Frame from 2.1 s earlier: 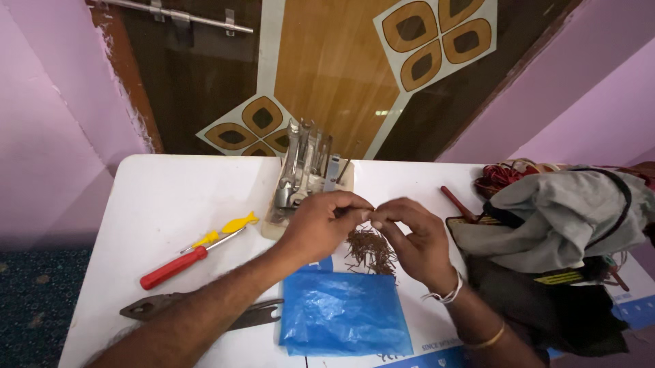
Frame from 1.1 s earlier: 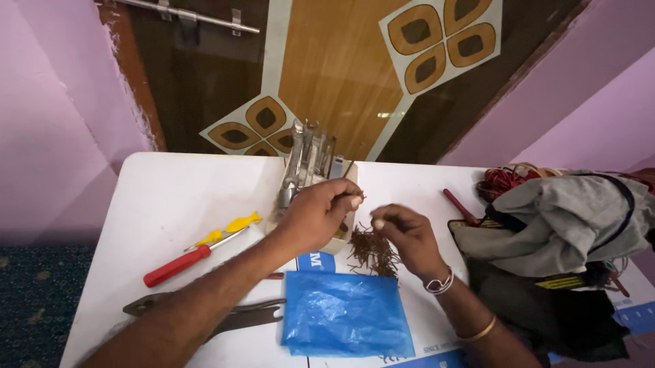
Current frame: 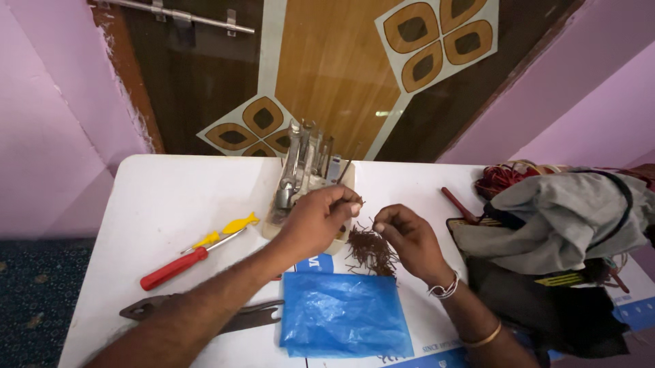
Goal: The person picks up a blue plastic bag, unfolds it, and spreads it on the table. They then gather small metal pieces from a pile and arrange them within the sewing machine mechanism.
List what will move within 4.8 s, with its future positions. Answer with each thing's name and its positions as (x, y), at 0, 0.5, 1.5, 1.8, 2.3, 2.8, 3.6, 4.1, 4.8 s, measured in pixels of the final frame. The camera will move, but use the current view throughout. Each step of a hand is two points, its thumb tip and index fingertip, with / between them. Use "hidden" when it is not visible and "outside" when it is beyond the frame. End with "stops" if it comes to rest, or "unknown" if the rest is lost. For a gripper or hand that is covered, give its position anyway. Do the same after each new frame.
small bunch of rusty nails: (360, 202) (369, 210) (367, 216) (364, 208) (364, 205) (366, 208) stops
left hand: (358, 208)/(357, 205) (364, 213)/(365, 211) (367, 228)/(367, 221) (360, 214)/(359, 212) (361, 211)/(361, 208) (364, 213)/(363, 211) (363, 214)/(362, 213) stops
right hand: (378, 228)/(377, 224) (374, 221)/(379, 211) (374, 220)/(375, 213) (388, 230)/(385, 219) (402, 269)/(400, 265) (401, 263)/(402, 261) (387, 264)/(380, 256) (391, 254)/(385, 246) (391, 259)/(383, 253)

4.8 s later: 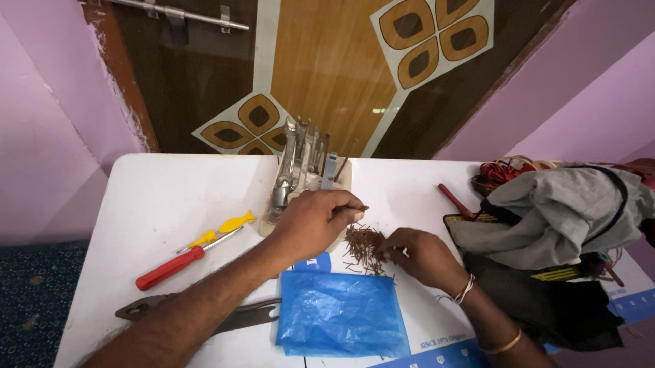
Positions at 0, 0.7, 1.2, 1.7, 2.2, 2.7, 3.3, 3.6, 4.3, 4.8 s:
small bunch of rusty nails: (362, 209) (363, 209) (364, 209) (365, 209) (365, 218) (372, 218) (358, 194) (356, 195) (352, 211) (360, 203)
left hand: (360, 215)/(360, 211) (361, 216)/(360, 211) (361, 216)/(361, 211) (361, 215)/(361, 210) (364, 224)/(360, 221) (370, 223)/(367, 220) (354, 197)/(354, 193) (352, 198)/(352, 194) (348, 219)/(352, 219) (357, 210)/(358, 205)
right hand: (389, 255)/(381, 250) (385, 259)/(383, 256) (383, 267)/(377, 260) (379, 258)/(378, 252) (384, 225)/(381, 230) (383, 218)/(376, 221) (364, 197)/(355, 192) (362, 202)/(362, 183) (354, 214)/(353, 209) (363, 206)/(359, 203)

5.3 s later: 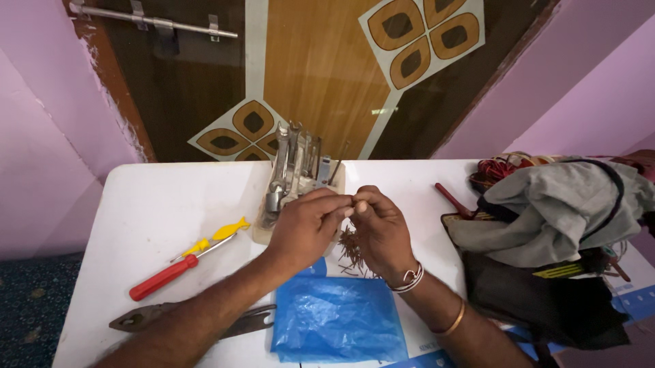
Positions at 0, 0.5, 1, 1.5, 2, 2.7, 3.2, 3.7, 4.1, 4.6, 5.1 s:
small bunch of rusty nails: (353, 204) (349, 211) (350, 210) (352, 211) (354, 211) (349, 205) (350, 206) (345, 199) (342, 185) (342, 178) (339, 173)
left hand: (349, 212)/(352, 201) (347, 220)/(346, 223) (346, 219)/(344, 217) (347, 217)/(350, 206) (349, 217)/(349, 210) (344, 207)/(346, 215) (345, 208)/(343, 211) (340, 204)/(338, 200) (337, 193)/(337, 188) (337, 187)/(337, 183) (333, 183)/(332, 182)
right hand: (360, 205)/(355, 202) (356, 213)/(350, 208) (356, 212)/(351, 209) (364, 201)/(356, 202) (364, 201)/(355, 201) (358, 201)/(351, 201) (359, 212)/(355, 197) (356, 202)/(353, 193) (351, 185)/(350, 176) stops

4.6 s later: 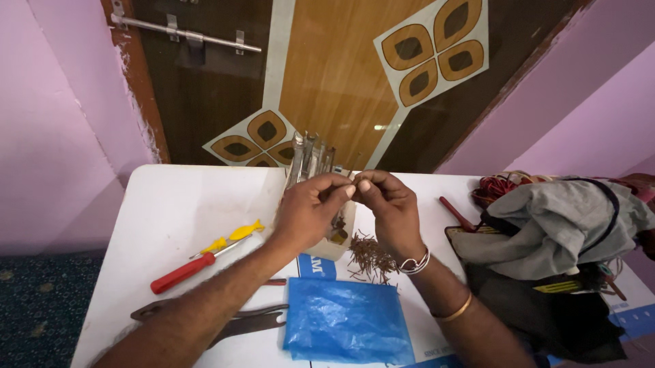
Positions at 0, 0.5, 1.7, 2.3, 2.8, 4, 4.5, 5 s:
small bunch of rusty nails: (355, 183) (352, 179) (350, 180) (334, 174) (336, 176) (341, 178) stops
left hand: (351, 191)/(350, 187) (347, 186)/(346, 186) (344, 184)/(345, 182) (326, 171)/(329, 173) (329, 173)/(331, 174) (333, 174)/(335, 178) (337, 179)/(339, 182) (335, 181)/(337, 181)
right hand: (365, 184)/(358, 178) (364, 186)/(360, 178) (363, 185)/(358, 180) (344, 192)/(343, 186) (340, 189)/(340, 185) (343, 192)/(342, 188) (346, 176)/(344, 170) (353, 175)/(353, 162)

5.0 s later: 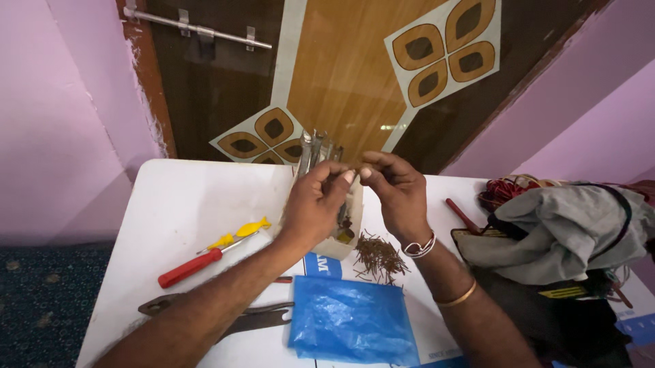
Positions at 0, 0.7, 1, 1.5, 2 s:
right hand: (367, 171)/(367, 158) (353, 183)/(350, 174) (351, 185)/(350, 178) (356, 177)/(355, 169) (354, 187)/(357, 185)

